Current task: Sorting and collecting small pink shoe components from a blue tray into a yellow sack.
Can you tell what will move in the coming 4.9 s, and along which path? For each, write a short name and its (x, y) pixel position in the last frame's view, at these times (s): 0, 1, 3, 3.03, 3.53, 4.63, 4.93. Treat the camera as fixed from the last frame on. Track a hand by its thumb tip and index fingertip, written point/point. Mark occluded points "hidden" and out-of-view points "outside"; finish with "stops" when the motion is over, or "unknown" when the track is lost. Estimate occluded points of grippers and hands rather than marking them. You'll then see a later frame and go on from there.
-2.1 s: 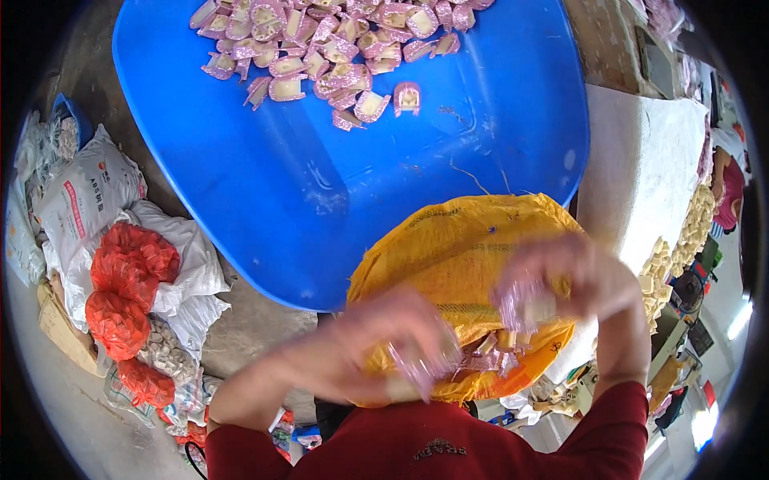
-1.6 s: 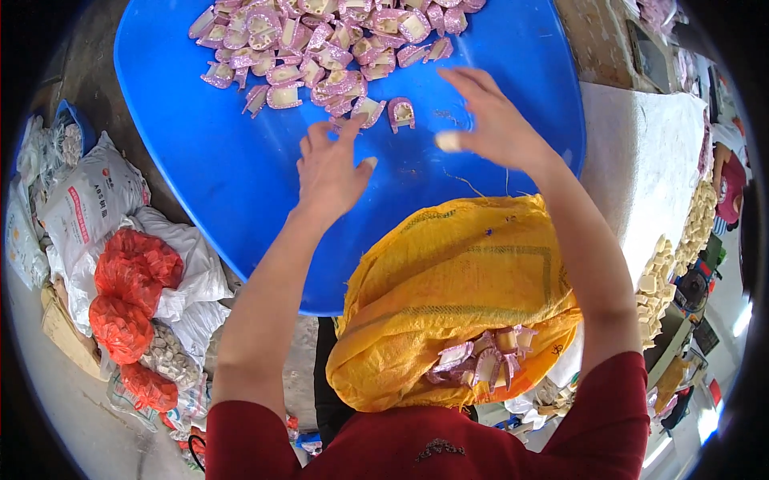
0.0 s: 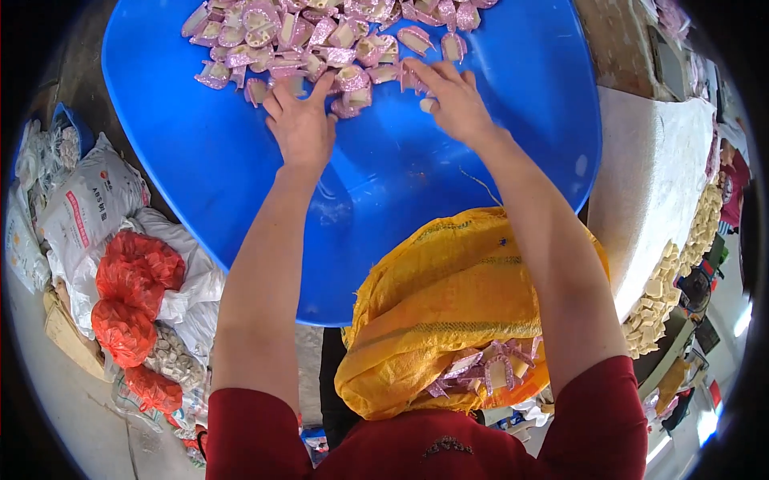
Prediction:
handful of pink shoe components: (294, 89) (340, 187) hidden hidden hidden hidden hidden
handful of pink shoe components: (415, 78) (566, 258) hidden hidden hidden hidden hidden
handful of pink shoe components: hidden hidden (311, 121) (311, 121) (323, 140) (492, 382) hidden
pink shoe component: hidden (398, 176) (398, 176) (398, 176) (372, 144) (523, 369) hidden
left hand: (323, 120)/(320, 79) (336, 195)/(327, 167) (447, 343)/(484, 308) (434, 304)/(470, 254) (337, 154)/(317, 125) (476, 418)/(515, 397) (293, 120)/(272, 81)
right hand: (421, 108)/(405, 66) (569, 283)/(544, 211) (524, 315)/(500, 257) (503, 267)/(480, 193) (396, 172)/(361, 128) (543, 377)/(527, 369) (468, 91)/(462, 43)

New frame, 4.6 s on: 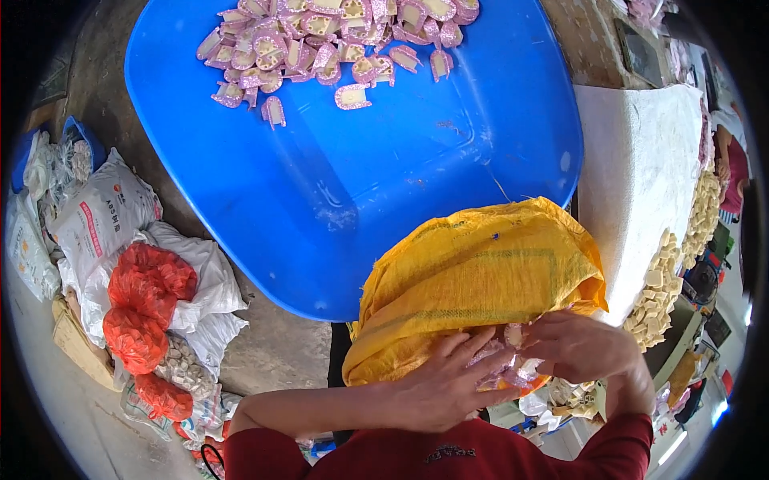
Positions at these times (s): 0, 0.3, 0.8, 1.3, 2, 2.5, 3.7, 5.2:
yellow woven sack: (475, 294) (475, 294) (475, 294) (475, 294) (475, 294) (475, 294) (477, 329) (470, 310)
handful of pink shoe components: hidden hidden (347, 133) (489, 338) hidden hidden hidden hidden
handful of pink shoe components: hidden hidden (428, 119) (528, 351) hidden hidden hidden hidden
pink shoe component: hidden hidden (358, 93) (358, 93) (366, 105) (463, 319) hidden hidden
pink shoe component: hidden hidden (460, 80) (460, 80) (435, 105) (518, 323) hidden hidden
left hand: (480, 406)/(515, 382) (305, 133)/(285, 99) (355, 151)/(342, 127) (483, 374)/(514, 354) (375, 138)/(376, 114) (453, 371)/(472, 363) (400, 318)/(382, 294) (458, 387)/(487, 361)
right hand: (543, 364)/(526, 355) (459, 102)/(452, 58) (421, 118)/(417, 108) (533, 385)/(523, 361) (425, 120)/(429, 95) (518, 349)/(520, 310) (527, 360)/(547, 353) (516, 356)/(526, 321)

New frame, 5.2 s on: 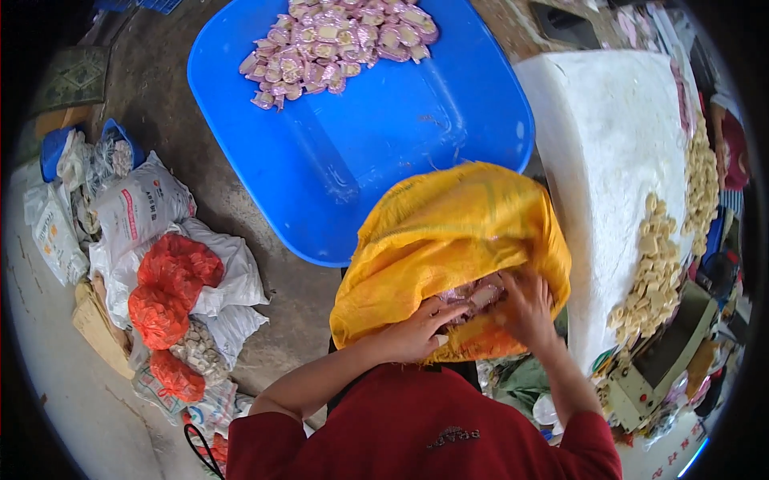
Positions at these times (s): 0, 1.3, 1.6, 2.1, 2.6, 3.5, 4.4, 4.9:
handful of pink shoe components: hidden (295, 91) (330, 121) (388, 228) hidden hidden hidden hidden
handful of pink shoe components: hidden (421, 45) (407, 77) (486, 229) hidden hidden hidden hidden
handful of pink shoe components: hidden hidden hidden (371, 149) (371, 149) (476, 315) hidden hidden
pink shoe component: hidden hidden hidden (335, 144) (335, 144) (335, 144) (339, 148) (472, 305)
pink shoe component: hidden hidden hidden hidden (395, 100) (395, 100) (399, 111) (488, 290)
left hand: (444, 339)/(469, 311) (300, 103)/(285, 72) (336, 133)/(324, 103) (396, 247)/(406, 197) (369, 190)/(375, 167) (475, 366)/(491, 347) (345, 168)/(346, 143) (457, 329)/(473, 321)
right hand: (504, 317)/(506, 275) (424, 52)/(411, 20) (411, 79)/(406, 56) (490, 236)/(467, 219) (450, 196)/(437, 165) (518, 352)/(492, 331) (399, 125)/(400, 103) (513, 340)/(492, 314)

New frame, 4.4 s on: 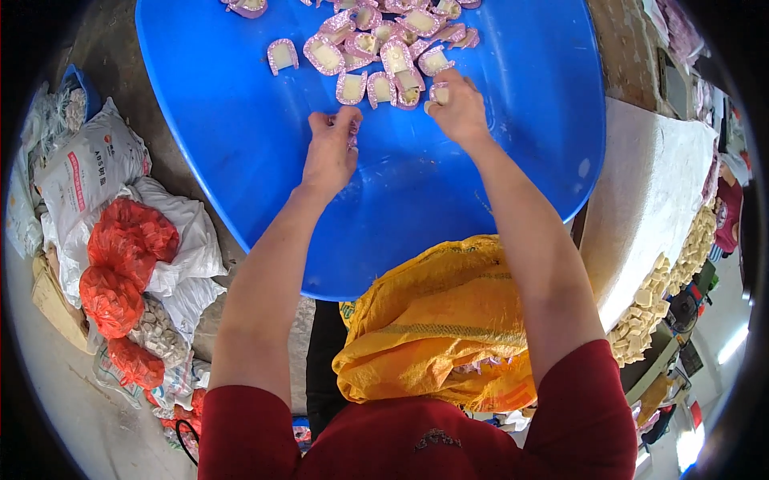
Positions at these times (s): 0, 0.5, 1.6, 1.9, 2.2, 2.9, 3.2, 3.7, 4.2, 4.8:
pink shoe component: (351, 132) (503, 379) hidden hidden hidden hidden hidden hidden hidden hidden
pink shoe component: (439, 94) (529, 374) hidden hidden hidden hidden hidden hidden hidden hidden
handful of pink shoe components: hidden hidden (346, 151) (489, 367) hidden hidden hidden hidden hidden hidden
handful of pink shoe components: hidden hidden (489, 153) (521, 381) hidden hidden hidden hidden hidden hidden
handful of pink shoe components: hidden hidden hidden hidden hidden (364, 146) (490, 375) hidden hidden hidden
handful of pink shoe components: hidden hidden hidden hidden hidden (490, 137) (517, 371) hidden hidden hidden
handful of pink shoe components: hidden hidden hidden hidden hidden (372, 71) (372, 71) (359, 73) (391, 175) hidden
handful of pink shoe components: hidden hidden hidden hidden hidden (407, 117) (407, 117) (399, 119) (488, 188) hidden
left hand: (347, 152)/(354, 119) (475, 389)/(492, 382) (350, 178)/(359, 126) (453, 411)/(498, 386) (429, 237)/(438, 209) (379, 170)/(381, 139) (462, 410)/(488, 397) (351, 111)/(363, 61) (400, 209)/(394, 152) (449, 180)/(459, 142)
right hand: (428, 108)/(436, 80) (527, 404)/(513, 378) (488, 177)/(478, 129) (534, 395)/(506, 370) (535, 270)/(531, 218) (489, 146)/(482, 133) (528, 409)/(512, 395) (409, 159)/(400, 104) (479, 225)/(459, 178) (509, 198)/(509, 141)

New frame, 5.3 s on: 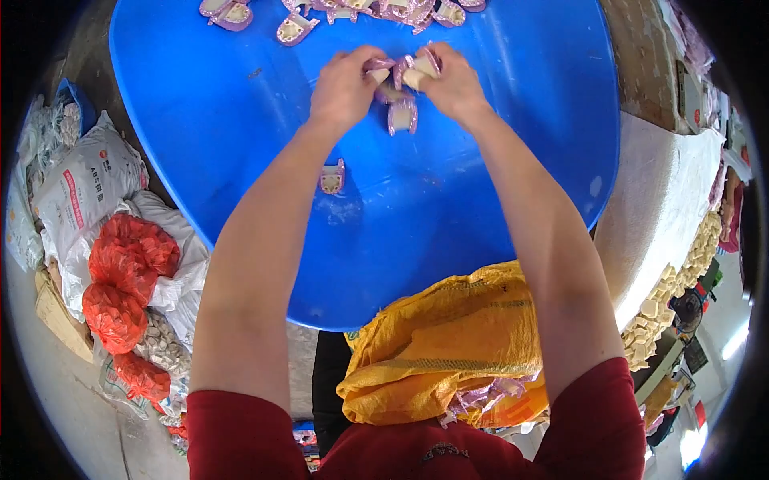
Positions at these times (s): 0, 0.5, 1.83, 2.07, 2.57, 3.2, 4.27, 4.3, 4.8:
handful of pink shoe components: (379, 72) (498, 430) hidden hidden hidden hidden hidden hidden hidden
handful of pink shoe components: (418, 67) (515, 391) hidden hidden hidden hidden hidden hidden hidden
handful of pink shoe components: hidden (413, 174) (537, 417) (519, 401) hidden hidden hidden hidden hidden
handful of pink shoe components: hidden hidden hidden (225, 4) (234, 14) (320, 148) hidden hidden hidden
handful of pink shoe components: hidden hidden hidden outside outside (485, 117) hidden hidden hidden
handful of pink shoe components: hidden hidden hidden hidden hidden hidden (352, 183) (353, 185) (491, 422)
handful of pink shoe components: hidden hidden hidden hidden hidden hidden (423, 177) (424, 172) (521, 395)
left hand: (376, 75)/(380, 53) (465, 458)/(501, 442) (497, 446)/(525, 432) (487, 423)/(522, 410) (242, 7)/outside (329, 135)/(335, 120) (364, 211)/(355, 174) (365, 213)/(357, 178) (476, 450)/(512, 426)
right hand: (415, 74)/(426, 51) (540, 426)/(519, 409) (541, 425)/(528, 414) (549, 399)/(536, 376) (463, 32)/outside (474, 136)/(476, 125) (434, 191)/(418, 143) (435, 190)/(419, 149) (541, 415)/(526, 409)

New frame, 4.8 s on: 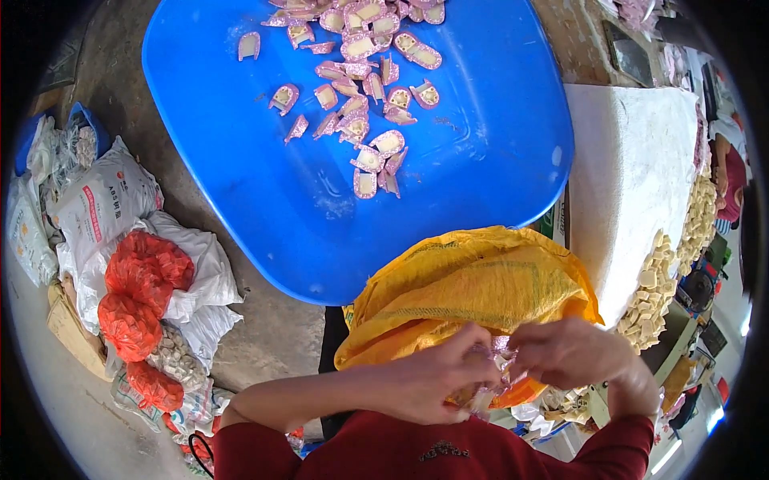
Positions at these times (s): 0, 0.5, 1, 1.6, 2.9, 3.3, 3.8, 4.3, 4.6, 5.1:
handful of pink shoe components: (370, 180) (369, 177) (385, 248) hidden hidden hidden hidden hidden hidden hidden
handful of pink shoe components: (388, 146) (390, 144) (491, 241) hidden hidden hidden hidden hidden hidden hidden
handful of pink shoe components: hidden hidden (415, 101) (415, 101) (501, 362) hidden hidden hidden hidden hidden
handful of pink shoe components: hidden hidden hidden hidden (357, 143) (357, 143) (358, 179) (495, 355) hidden hidden
pink shoe component: hidden hidden (397, 169) (397, 169) (397, 169) (397, 169) (418, 174) (526, 339) hidden hidden
pink shoe component: hidden hidden hidden hidden hidden hidden (358, 124) (358, 124) (358, 124) (356, 141)
handful of pink shoe components: (418, 50) (418, 50) (418, 50) (418, 50) (418, 50) (418, 50) (418, 50) (418, 50) (418, 50) (422, 90)
left hand: (467, 414)/(500, 385) (370, 202)/(367, 159) (410, 271)/(395, 241) (343, 163)/(336, 126) (466, 422)/(492, 400) (399, 210)/(397, 174) (354, 186)/(349, 170) (484, 373)/(510, 355) (427, 217)/(439, 175) (358, 150)/(351, 121)
right hand: (534, 378)/(516, 372) (419, 183)/(392, 143) (492, 267)/(478, 221) (450, 157)/(456, 116) (533, 401)/(508, 394) (451, 215)/(426, 158) (423, 190)/(413, 165) (534, 393)/(509, 377) (503, 222)/(485, 157) (424, 100)/(423, 86)

